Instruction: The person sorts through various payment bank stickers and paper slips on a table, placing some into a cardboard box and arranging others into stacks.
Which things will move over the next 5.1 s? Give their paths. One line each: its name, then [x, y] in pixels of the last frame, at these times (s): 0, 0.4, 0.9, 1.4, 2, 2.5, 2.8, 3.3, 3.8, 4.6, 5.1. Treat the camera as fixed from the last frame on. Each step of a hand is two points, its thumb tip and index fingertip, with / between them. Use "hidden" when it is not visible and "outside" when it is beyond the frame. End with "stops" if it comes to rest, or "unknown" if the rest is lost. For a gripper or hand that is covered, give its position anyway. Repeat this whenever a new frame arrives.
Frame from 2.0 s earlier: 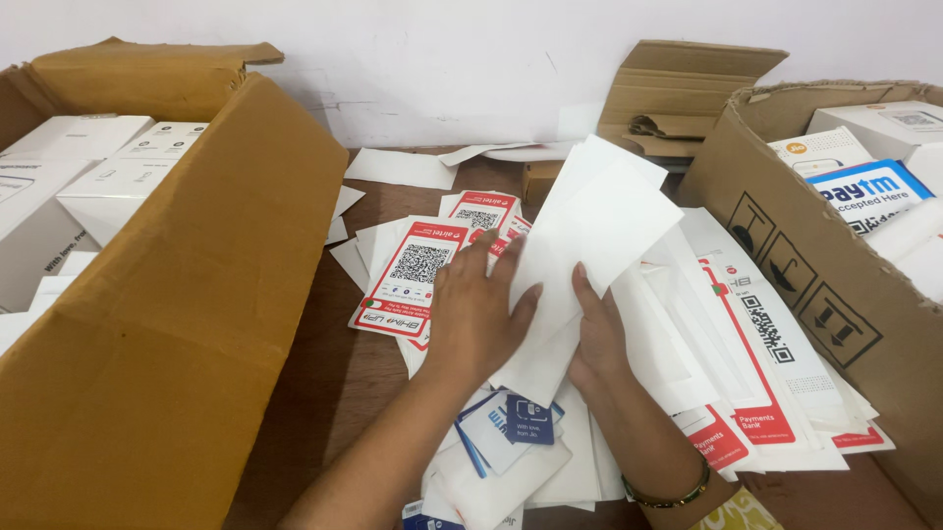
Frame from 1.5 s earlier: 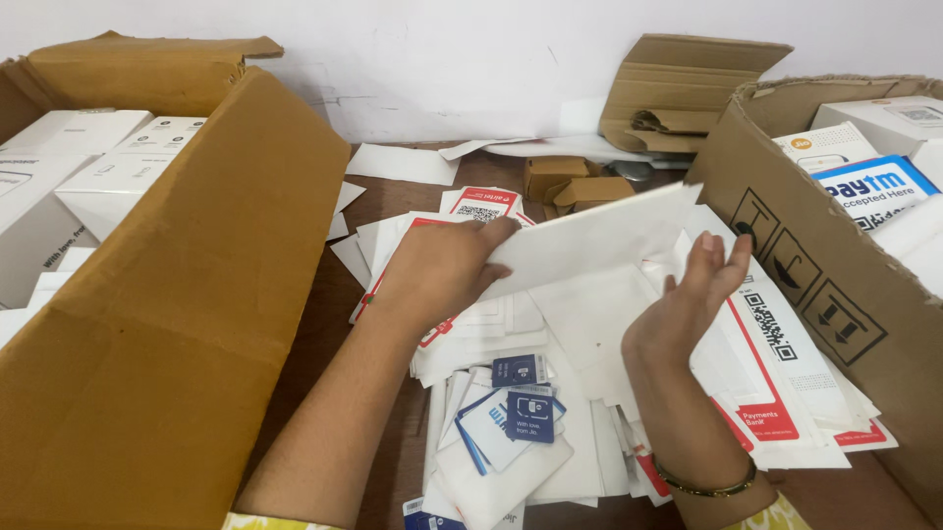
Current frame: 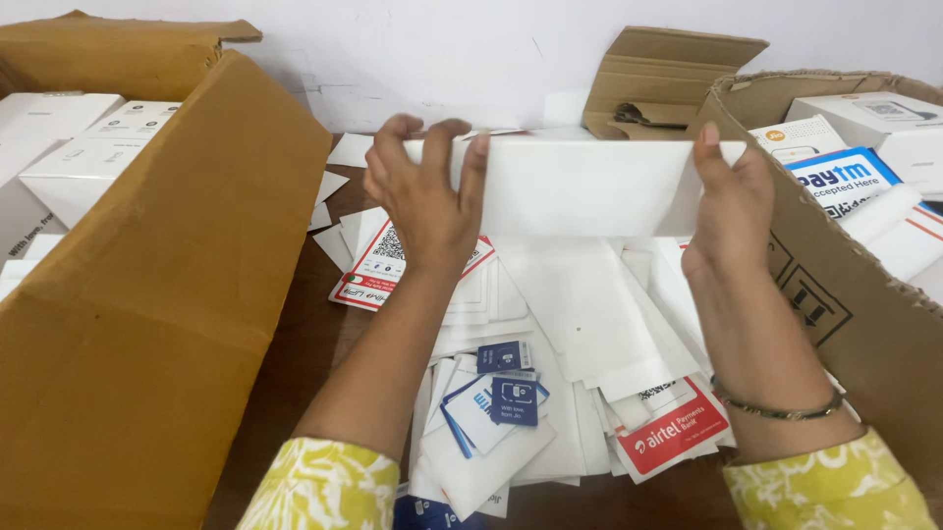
stack of white sheets: [575, 185] [556, 111] [173, 123] outside outside outside [5, 280] stops
stack of red Airtel QR stickers: [380, 262] [380, 262] [380, 262] [380, 262] [380, 262] [380, 262] [380, 262] [380, 262] [398, 247] [411, 260] [352, 206]
left hand: [484, 146]/[462, 135] [521, 162]/[612, 48] [224, 221]/[175, 14] outside [26, 505]/outside [33, 441]/outside [4, 277]/outside [440, 164]/[410, 144] [430, 290]/[375, 256] [405, 280]/[397, 270] [357, 248]/[342, 241]
right hand: [708, 133]/[704, 141] [718, 32]/[700, 48] [367, 86]/[381, 31] [45, 274]/[59, 226] [41, 295]/[81, 273] [192, 349]/[164, 250] [402, 365]/[401, 302] [451, 351]/[463, 301] stops

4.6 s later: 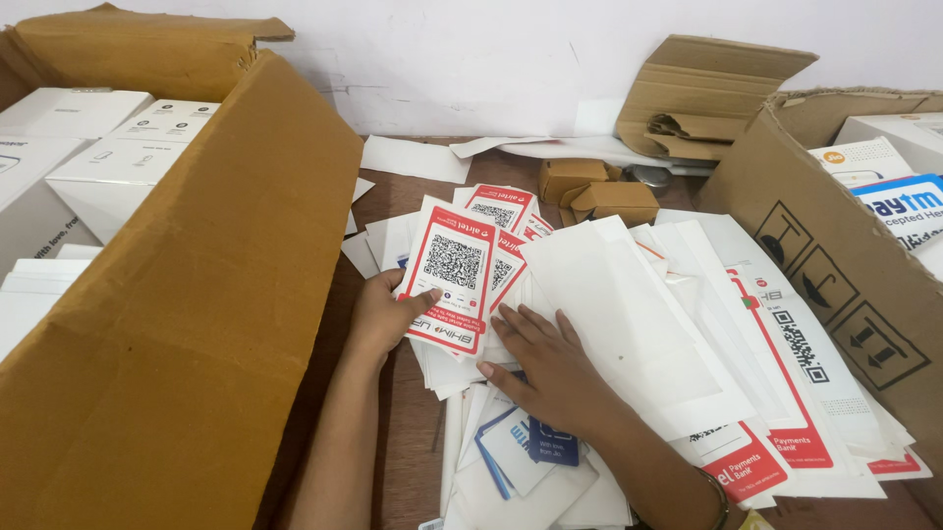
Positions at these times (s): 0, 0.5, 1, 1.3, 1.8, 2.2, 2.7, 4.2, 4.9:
stack of red Airtel QR stickers: [449, 275] [391, 217] [584, 265] [611, 261] [612, 266] [600, 270] [584, 284] [596, 246] [523, 310]
small bunch of red Airtel QR stickers: [495, 213] [495, 213] [495, 213] [487, 233] [457, 239] [428, 246] [414, 225] hidden hidden
left hand: [436, 293]/[427, 281] [389, 257]/[372, 249] [546, 282]/[543, 266] [510, 249]/[472, 224] [475, 282]/[435, 256] [434, 277]/[394, 235] [407, 259]/[401, 248] [533, 297]/[526, 272] [465, 299]/[463, 287]
right hand: [486, 370]/[499, 317] [484, 367]/[499, 320] [594, 274]/[605, 250] [621, 274]/[626, 261] [625, 275]/[629, 263] [617, 277]/[622, 268] [605, 280]/[606, 266] [605, 273]/[603, 244] [604, 309]/[613, 227]

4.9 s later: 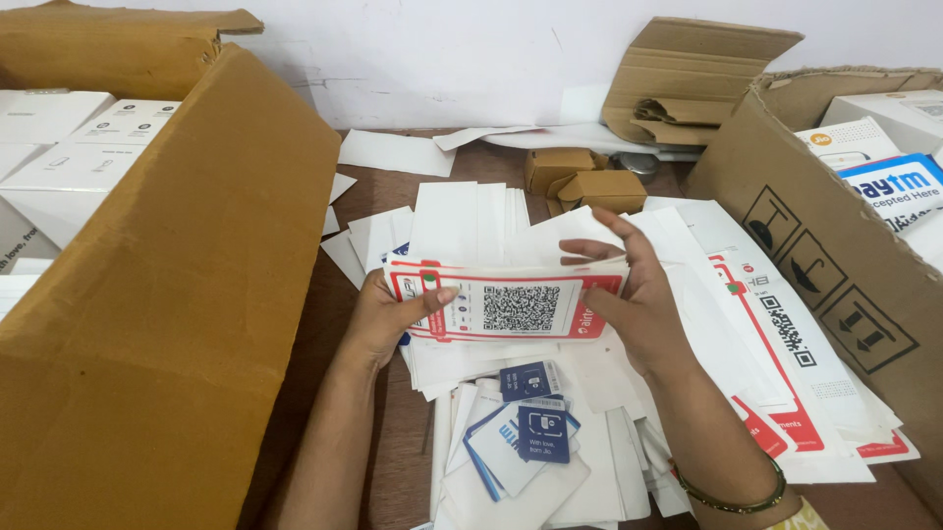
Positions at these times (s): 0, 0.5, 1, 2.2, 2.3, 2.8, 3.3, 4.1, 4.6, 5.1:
stack of red Airtel QR stickers: [508, 303] [495, 296] [545, 257] outside outside outside outside hidden hidden hidden
left hand: [448, 293]/[446, 281] [445, 290]/[441, 280] [500, 262]/[421, 184] outside outside outside outside [521, 363]/[491, 317] [624, 405]/[579, 307] [623, 417]/[581, 319]
right hand: [592, 299]/[598, 214] [556, 302]/[554, 289] [608, 267]/[600, 250] [284, 253]/[274, 190] [206, 353]/[164, 252] [156, 448]/outside [261, 480]/[174, 396] [650, 318]/[644, 272] [647, 315]/[649, 273] [672, 285]/[651, 251]

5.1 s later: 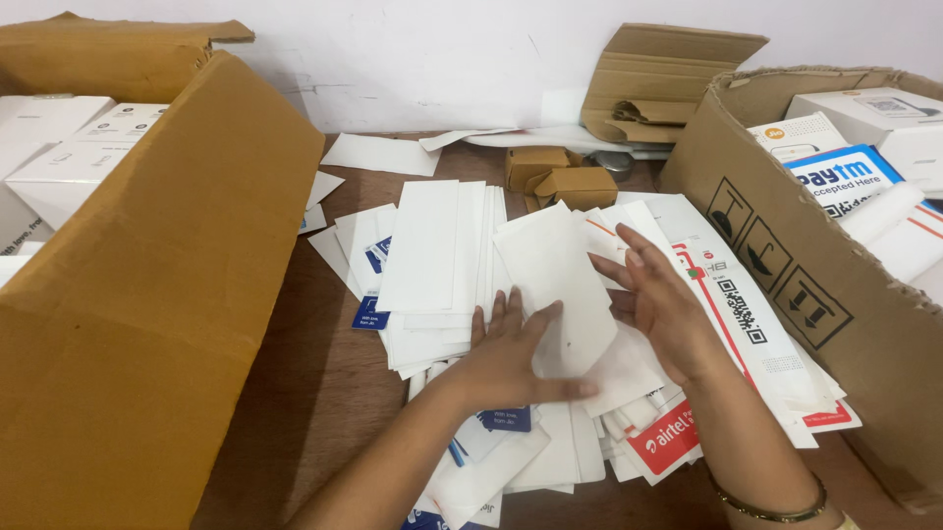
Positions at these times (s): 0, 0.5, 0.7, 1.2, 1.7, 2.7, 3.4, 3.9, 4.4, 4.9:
bundle of Airtel stickers and white sheets: [557, 291] [502, 290] [451, 211] [413, 276] [424, 282] [443, 293] [441, 297] [447, 297] [444, 295] [451, 298]
long white sheet: hidden hidden hidden hidden [572, 250] [586, 270] [602, 212] [664, 196] [481, 301] hidden
left hand: [586, 384]/[553, 301] [486, 271]/[493, 264] [450, 243]/[455, 235] [428, 282]/[407, 262] [431, 292]/[403, 268] [438, 288]/[414, 267] [423, 289]/[400, 269] [426, 287]/[411, 269] [420, 282]/[424, 268] [432, 292]/[420, 270]
right hand: [627, 263]/[613, 235] [519, 348]/[503, 309] [540, 322]/[532, 285] [538, 379]/[570, 277] [584, 328]/[634, 238] [523, 324]/[552, 252] [627, 261]/[614, 237] [708, 228]/[638, 208] [529, 319]/[505, 312] [541, 302]/[535, 271]

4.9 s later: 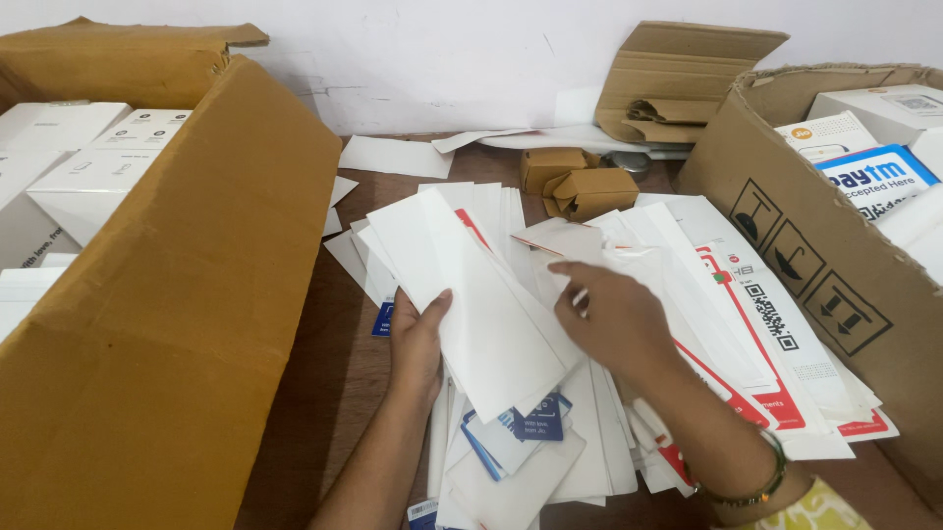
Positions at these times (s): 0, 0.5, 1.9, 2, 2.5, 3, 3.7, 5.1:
bundle of Airtel stickers and white sheets: [469, 302] [472, 307] [475, 303] [477, 302] [479, 305] [483, 287] [519, 206] [519, 225]
white slip with orange stripes: [567, 243] [575, 211] [454, 284] [456, 283] [458, 285] [451, 254] [468, 215] hidden
folded white slip with orange stripes: [634, 265] hidden hidden [624, 254] [633, 223] [512, 280] [515, 249] hidden
left hand: [449, 296]/[436, 272] [447, 296]/[427, 273] [451, 299]/[431, 274] [453, 298]/[433, 274] [456, 298]/[438, 272] [484, 291]/[455, 258] [499, 285]/[478, 241] [464, 219]/[449, 200]
right hand: [562, 307]/[555, 274] [599, 235]/[591, 223] [576, 288]/[588, 236] [606, 277]/[637, 217] [638, 219]/[638, 199] [514, 269]/[530, 239] [513, 265]/[537, 216] [554, 250]/[548, 235]

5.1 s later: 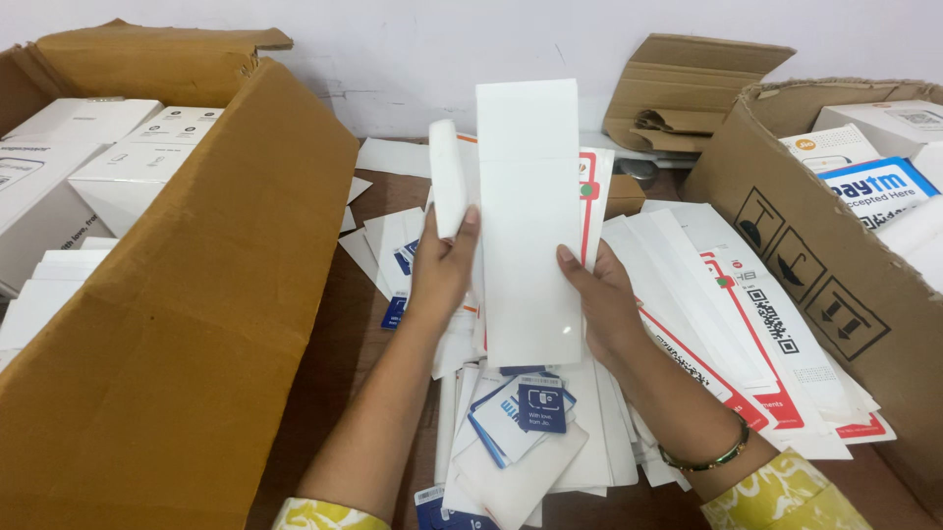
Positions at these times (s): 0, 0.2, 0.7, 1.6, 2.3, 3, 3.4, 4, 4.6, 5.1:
bundle of Airtel stickers and white sheets: [530, 224] [530, 204] [524, 204] [517, 127] outside outside outside [19, 319] [19, 319] hidden
left hand: [478, 216]/[464, 198] [524, 232]/[501, 200] [525, 256]/[513, 244] [535, 74]/[501, 36] outside [2, 511]/outside outside/[46, 371] [32, 291]/[59, 243] [425, 232]/[423, 229] [378, 231]/[327, 211]
right hand: [564, 249]/[557, 234] [560, 246]/[575, 209] [550, 251]/[545, 242] [541, 132]/[525, 155] [103, 390]/[66, 275] [97, 414]/[87, 334] [108, 418]/[78, 325] [441, 368]/[432, 313] [483, 375]/[487, 327] [485, 367]/[489, 324]

